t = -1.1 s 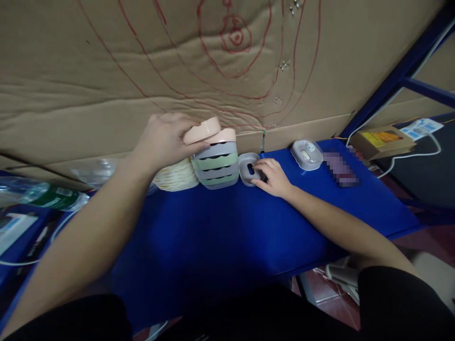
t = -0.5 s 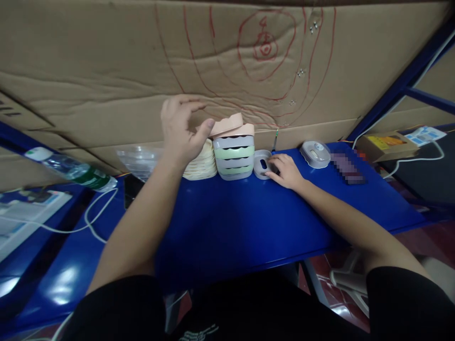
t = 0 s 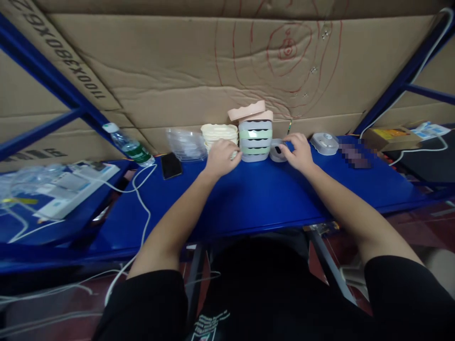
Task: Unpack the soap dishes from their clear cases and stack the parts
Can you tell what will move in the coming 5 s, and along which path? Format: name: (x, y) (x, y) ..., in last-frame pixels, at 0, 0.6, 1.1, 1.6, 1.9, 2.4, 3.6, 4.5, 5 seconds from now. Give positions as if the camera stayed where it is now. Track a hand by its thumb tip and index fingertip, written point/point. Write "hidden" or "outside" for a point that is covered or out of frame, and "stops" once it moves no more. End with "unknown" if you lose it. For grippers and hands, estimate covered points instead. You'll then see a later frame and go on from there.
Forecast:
pink soap dish: (247, 111) (247, 111) (247, 111) (246, 115) (245, 111) (258, 109) stops
clear plastic lid: (325, 141) (325, 141) (325, 141) (325, 141) (325, 141) (325, 141) (325, 141) (317, 142) (258, 155)
grey soap dish: (325, 146) (325, 146) (325, 146) (325, 146) (325, 146) (325, 146) (325, 146) (315, 147) (259, 161)
left hand: (241, 152)/(239, 152) (244, 176)/(244, 172) (241, 172)/(241, 169) (234, 131)/(232, 125) (234, 124)/(235, 121) (245, 117)/(249, 103) (237, 183)/(237, 174) (238, 183)/(238, 175) (252, 186)/(238, 148)
right hand: (279, 145)/(280, 143) (267, 153)/(268, 155) (263, 163)/(263, 164) (263, 164)/(263, 164) (262, 163)/(262, 164) (262, 164)/(262, 164) (259, 175)/(257, 171) (310, 149)/(323, 141) (261, 172)/(262, 142)

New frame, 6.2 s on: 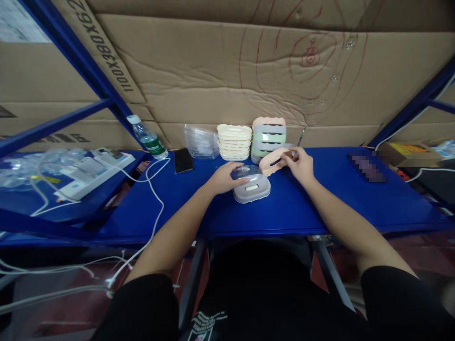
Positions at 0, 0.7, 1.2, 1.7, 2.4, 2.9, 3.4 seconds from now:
pink soap dish: (275, 161) (300, 146) (292, 153) (296, 153) stops
clear plastic lid: (245, 173) (208, 163) (201, 168) (206, 167) (214, 165) stops
grey soap dish: (252, 189) (252, 189) (252, 189) (252, 189) (251, 187) (256, 175) (260, 166)
left hand: (248, 181)/(245, 166) (211, 154)/(208, 162) (199, 160)/(193, 166) (210, 168)/(195, 159) (231, 165)/(224, 153) (251, 193)/(253, 166) (246, 173)/(245, 161)
right hand: (284, 157)/(287, 152) (310, 151)/(313, 148) (302, 148)/(306, 148) (296, 150)/(298, 148) (262, 200)/(257, 184) (264, 185)/(265, 172) (275, 164)/(275, 160)

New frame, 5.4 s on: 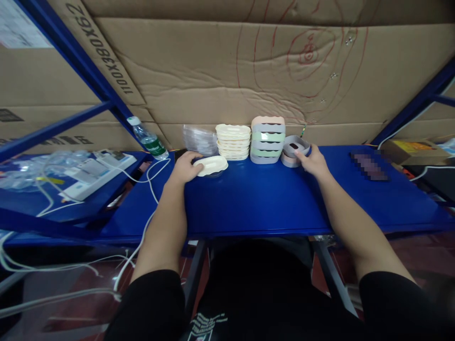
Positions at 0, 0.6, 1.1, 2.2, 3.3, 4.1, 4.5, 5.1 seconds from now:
cream soap dish tray: (211, 166) (218, 165) (211, 166) (211, 166) (214, 164) (260, 183) (256, 184) (260, 186)
left hand: (201, 165)/(204, 159) (213, 154)/(215, 155) (258, 200)/(257, 179) (259, 200)/(258, 180) (221, 172)/(211, 158) (264, 199)/(261, 175) (246, 176)/(244, 162) (251, 186)/(250, 168)
right hand: (293, 151)/(304, 144) (300, 146)/(298, 150) (259, 187)/(257, 179) (258, 187)/(254, 178) (259, 188)/(256, 178) (264, 202)/(255, 173) (264, 200)/(255, 173) (290, 155)/(297, 150)

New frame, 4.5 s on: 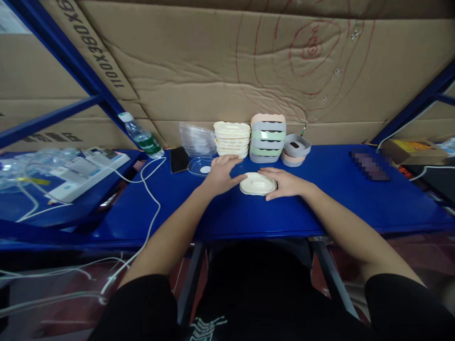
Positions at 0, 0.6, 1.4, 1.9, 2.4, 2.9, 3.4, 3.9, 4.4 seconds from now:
clear plastic lid: (201, 167) (201, 167) (201, 167) (201, 167) (201, 167) (201, 167) (201, 167) (201, 167) (213, 167)
grey soap dish: (296, 146) (296, 147) (266, 163) (263, 167) (260, 171) (260, 178) (259, 181) stops
left hand: (245, 176)/(243, 162) (251, 186)/(250, 168) (257, 193)/(250, 153) (254, 183)/(248, 158) (248, 183)/(246, 161) (246, 190)/(248, 170) (245, 193)/(248, 173) (244, 194)/(248, 174) (226, 179)/(225, 166)
right hand: (264, 201)/(255, 173) (290, 154)/(297, 149) (293, 144)/(274, 146) (284, 155)/(275, 143) (272, 184)/(267, 166) (273, 192)/(268, 175) (272, 195)/(267, 178) stops

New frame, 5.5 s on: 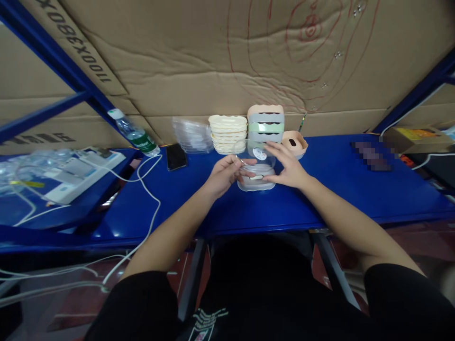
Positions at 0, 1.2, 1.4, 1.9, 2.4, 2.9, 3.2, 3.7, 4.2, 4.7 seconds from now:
clear plastic lid: (255, 161) (257, 172) (257, 172) (259, 174) (280, 174) (339, 158) (340, 143) (339, 138) (345, 139) (345, 139)
grey soap dish: (256, 178) (256, 179) (256, 179) (259, 180) (280, 179) (339, 163) (339, 149) (337, 143) (344, 144) (344, 144)
left hand: (244, 159)/(237, 167) (245, 184)/(245, 165) (245, 185)/(246, 165) (248, 186)/(249, 166) (245, 189)/(245, 171) (245, 190)/(245, 174) (245, 190)/(244, 174) (246, 191)/(245, 175) (246, 190)/(245, 174) (243, 167)/(244, 159)
right hand: (261, 182)/(259, 145) (268, 188)/(258, 163) (268, 189)/(258, 163) (264, 189)/(255, 165) (287, 187)/(278, 173) (342, 163)/(339, 154) (339, 145)/(346, 139) (335, 136)/(345, 135) (298, 133)/(301, 121) (286, 149)/(285, 141)

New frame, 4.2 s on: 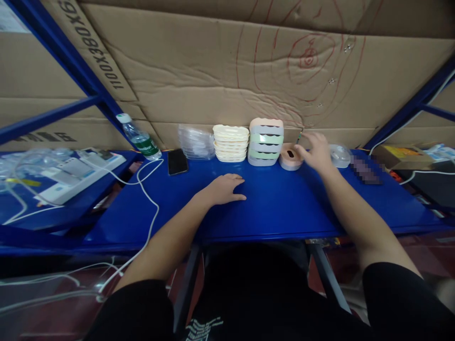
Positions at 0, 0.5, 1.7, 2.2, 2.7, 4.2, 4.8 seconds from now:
pink soap dish: (291, 154) (291, 154) (291, 154) (291, 154) (291, 154) (296, 149) (262, 164)
cream soap dish tray: (231, 130) (231, 130) (232, 124) (252, 179) (257, 186) (259, 189) (259, 189)
left hand: (245, 197)/(245, 182) (243, 175)/(244, 167) (225, 132)/(225, 130) (247, 169)/(248, 166) (254, 198)/(256, 173) (250, 187)/(249, 174) (249, 178)/(248, 158)
right hand: (296, 146)/(299, 135) (284, 160)/(284, 152) (284, 161)/(283, 153) (264, 193)/(262, 157) (263, 202)/(253, 171) (288, 156)/(296, 159) (279, 175)/(283, 178)

